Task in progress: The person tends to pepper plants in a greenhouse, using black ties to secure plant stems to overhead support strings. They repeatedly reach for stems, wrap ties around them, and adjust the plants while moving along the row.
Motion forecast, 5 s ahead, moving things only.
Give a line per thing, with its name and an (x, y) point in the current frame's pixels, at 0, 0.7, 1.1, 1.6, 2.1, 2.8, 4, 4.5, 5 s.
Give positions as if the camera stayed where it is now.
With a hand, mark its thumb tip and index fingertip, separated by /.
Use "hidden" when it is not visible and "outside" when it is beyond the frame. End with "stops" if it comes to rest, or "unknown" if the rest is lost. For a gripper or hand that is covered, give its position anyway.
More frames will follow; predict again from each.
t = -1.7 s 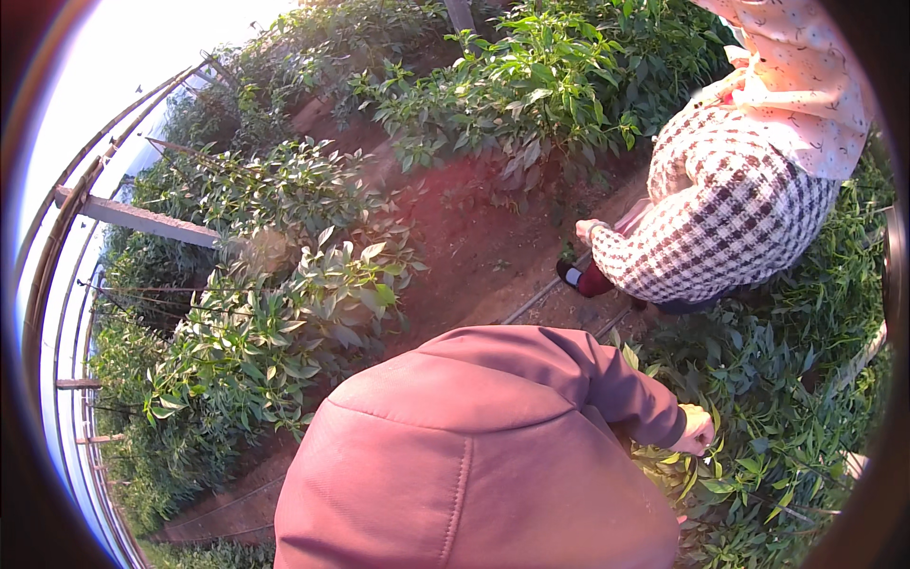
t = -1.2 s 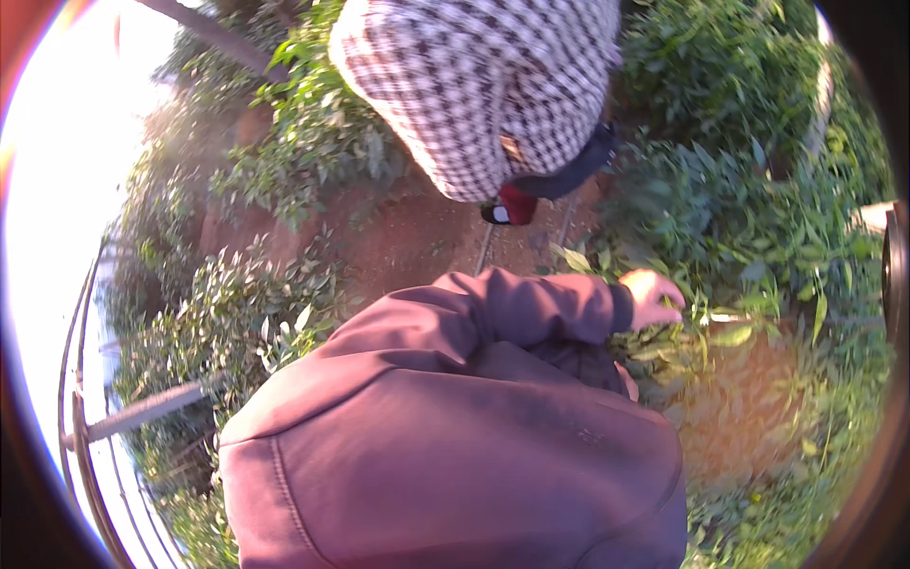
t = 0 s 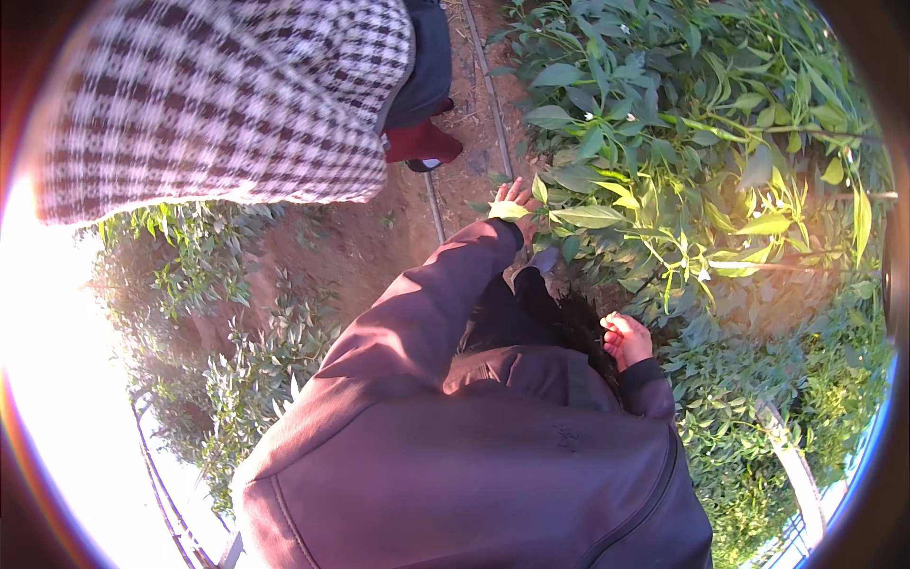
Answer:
black plastic tie: hidden (656, 202) (609, 232) (593, 214) (593, 204) (593, 193) (619, 185) (626, 198) (611, 204)
leafy pepper stem with white flowers: (661, 235) (661, 235) (665, 188) (751, 215) (789, 239) (755, 209) (729, 204) (746, 228) (741, 215)
left hand: (532, 230)/(538, 203) (536, 233)/(542, 226) (567, 218)/(567, 215) (622, 223)/(623, 204) (632, 221)/(632, 214) (634, 212)/(625, 214) (614, 204)/(610, 204) (625, 204)/(618, 206) (624, 195)/(613, 197)
right hand: (615, 317)/(609, 318) (613, 294)/(604, 298) (625, 281)/(618, 286) (607, 260)/(602, 265) (605, 241)/(598, 244) (603, 232)/(598, 238) (650, 222)/(652, 220) (645, 234)/(643, 236) (655, 226)/(633, 232)

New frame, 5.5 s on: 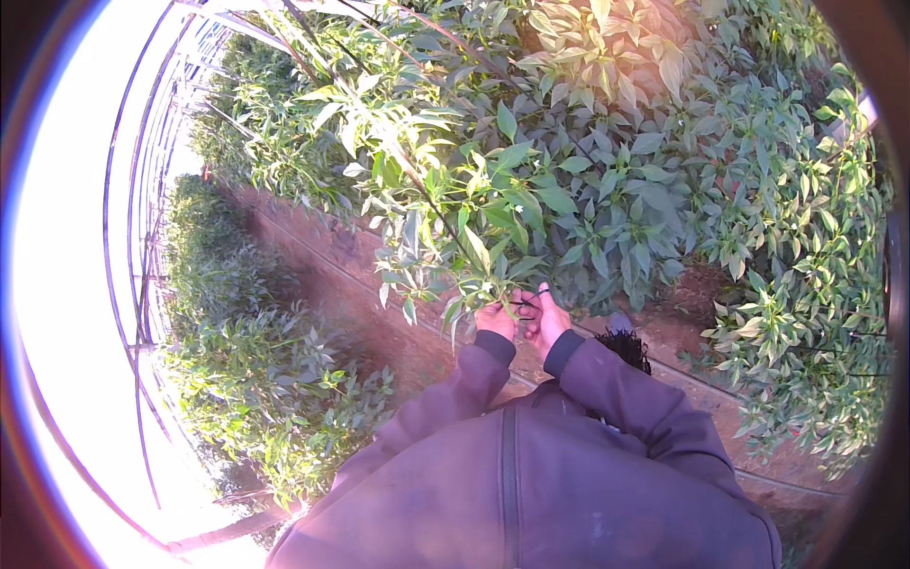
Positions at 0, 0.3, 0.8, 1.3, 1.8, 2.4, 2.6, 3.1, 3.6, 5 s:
black plastic tie: (528, 300) (511, 310) (500, 310) (461, 265) (474, 262) (459, 284) (461, 286) (456, 274) (457, 261) (371, 156)
leafy pepper stem with white flowers: (486, 293) (477, 292) (480, 294) (484, 296) (495, 296) (505, 313) (509, 313) (493, 303) (497, 302) (460, 244)
left hand: (516, 292)/(518, 301) (517, 292)/(518, 305) (516, 300)/(516, 315) (509, 316)/(508, 304) (500, 313)/(500, 307) (495, 339)/(498, 334) (502, 339)/(504, 332) (524, 317)/(522, 305) (526, 313)/(524, 303) (590, 184)/(562, 165)
right hand: (543, 285)/(522, 297) (523, 294)/(514, 304) (517, 292)/(506, 301) (530, 305)/(525, 305) (528, 299)/(522, 297) (521, 303)/(513, 295) (529, 312)/(520, 305) (522, 311)/(520, 308) (548, 303)/(542, 305) (597, 278)/(591, 268)

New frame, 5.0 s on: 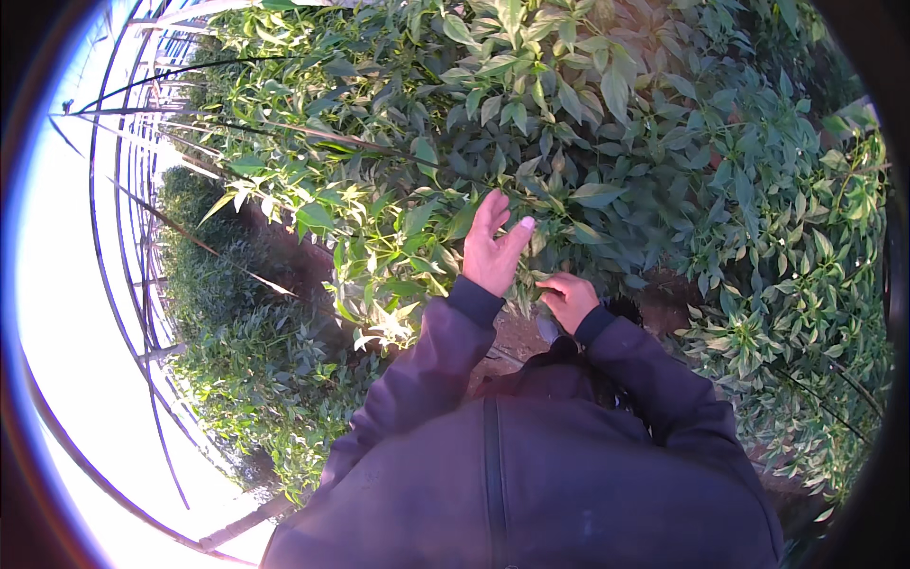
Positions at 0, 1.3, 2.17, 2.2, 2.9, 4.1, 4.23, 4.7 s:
black plastic tie: hidden (526, 232) (515, 230) (515, 230) (539, 235) (516, 64) outside outside
forked pepper stem with a white flower: hidden (716, 177) (607, 137) (600, 134) (724, 195) hidden hidden hidden
left hand: (524, 221)/(499, 194) (499, 233)/(506, 231) (496, 233)/(502, 228) (496, 233)/(501, 228) (526, 247)/(529, 234) (515, 84)/(522, 71) (485, 6)/outside outside
right hand: (548, 298)/(542, 286) (729, 224)/(720, 225) (645, 162)/(640, 150) (637, 161)/(633, 148) (737, 213)/(733, 199) outside outside unknown

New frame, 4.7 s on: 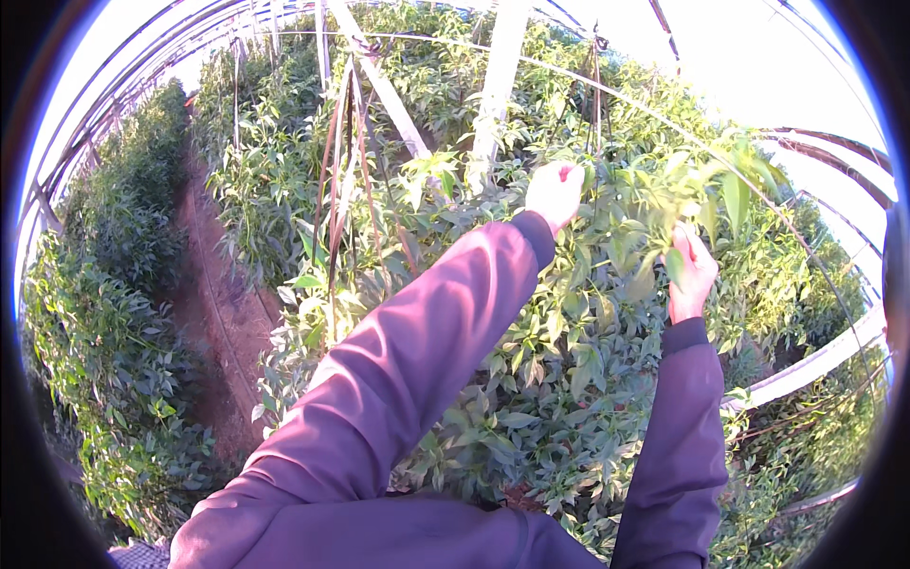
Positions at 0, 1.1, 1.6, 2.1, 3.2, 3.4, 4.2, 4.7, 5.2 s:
black plastic tie: (583, 178) (604, 182) (599, 186) (596, 182) (596, 185) (591, 177) (599, 181) (612, 158) (590, 179)
long leafy pepper stem: (668, 206) (625, 128) (616, 125) (621, 115) (627, 124) (623, 119) (629, 123) (620, 134) (597, 153)
left hand: (579, 169)/(581, 176) (601, 163)/(616, 160) (589, 165)/(592, 158) (602, 143)/(604, 138) (595, 144)/(585, 136) (591, 138)/(586, 134) (603, 144)/(608, 132) (606, 126)/(606, 118) (600, 117)/(575, 77)
right hand: (679, 232)/(678, 224) (617, 153)/(614, 152) (612, 149)/(609, 144) (618, 147)/(615, 140) (617, 151)/(615, 144) (610, 147)/(608, 142) (617, 152)/(617, 146) (638, 236)/(636, 228) (514, 522)/(515, 531)

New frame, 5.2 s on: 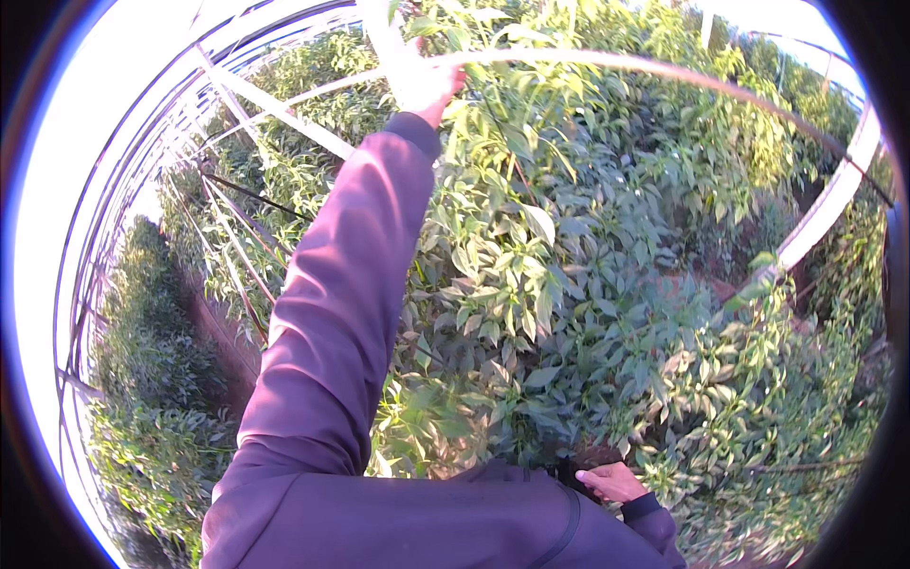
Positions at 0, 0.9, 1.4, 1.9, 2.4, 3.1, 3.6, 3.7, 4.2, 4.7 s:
black plastic tie: hidden (589, 485) (620, 466) (604, 477) (615, 421) (590, 466) (592, 459) (595, 457) (581, 457) (583, 463)
long leafy pepper stem: (491, 92) (505, 146) stops
forked pepper stem with a white flower: hidden (664, 354) (664, 354) (664, 354) (664, 354) (655, 325) (665, 331) (665, 331) (655, 326) (652, 323)
left hand: (461, 62)/(424, 41) (594, 426)/(597, 419) (612, 469)/(613, 450) (584, 452)/(587, 445) (594, 360)/(589, 338) (610, 288)/(605, 291) (605, 312)/(600, 315) (605, 313)/(600, 315) (601, 304)/(598, 306) (584, 297)/(582, 297)
right hand: (581, 478)/(589, 485) (618, 461)/(618, 462) (626, 447)/(624, 448) (618, 427)/(609, 434) (611, 445)/(608, 424) (597, 434)/(593, 429) (605, 418)/(601, 415) (609, 402)/(605, 399) (619, 406)/(620, 404) (593, 426)/(597, 415)

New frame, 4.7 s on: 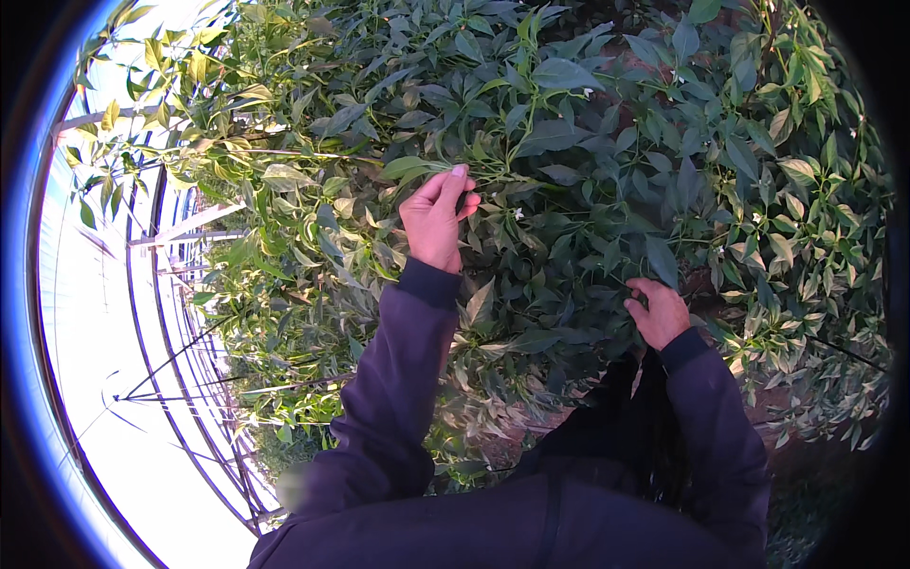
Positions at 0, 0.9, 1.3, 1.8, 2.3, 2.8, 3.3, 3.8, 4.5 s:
black plastic tie: (638, 363) (620, 362) (604, 377) (397, 159) (425, 171) (416, 170) (412, 166) (410, 181) (408, 205)
forked pepper stem with a white flower: (502, 168) (521, 202) (493, 210) (473, 135) (401, 137) (399, 132) (387, 137) (307, 162) (243, 168)
left hand: (459, 172)/(466, 169) (529, 239)/(527, 233) (532, 257)/(527, 242) (402, 159)/(409, 145) (412, 161)/(421, 149) (439, 149)/(443, 136) (420, 149)/(424, 144) (404, 167)/(409, 159) (401, 205)/(406, 202)
right hand: (631, 305)/(632, 284) (580, 225)/(582, 195) (557, 222)/(550, 199) (522, 139)/(512, 135) (458, 170)/(463, 157) (456, 180)/(457, 183) (516, 130)/(524, 104) (411, 132)/(406, 122) (333, 153)/(350, 149)

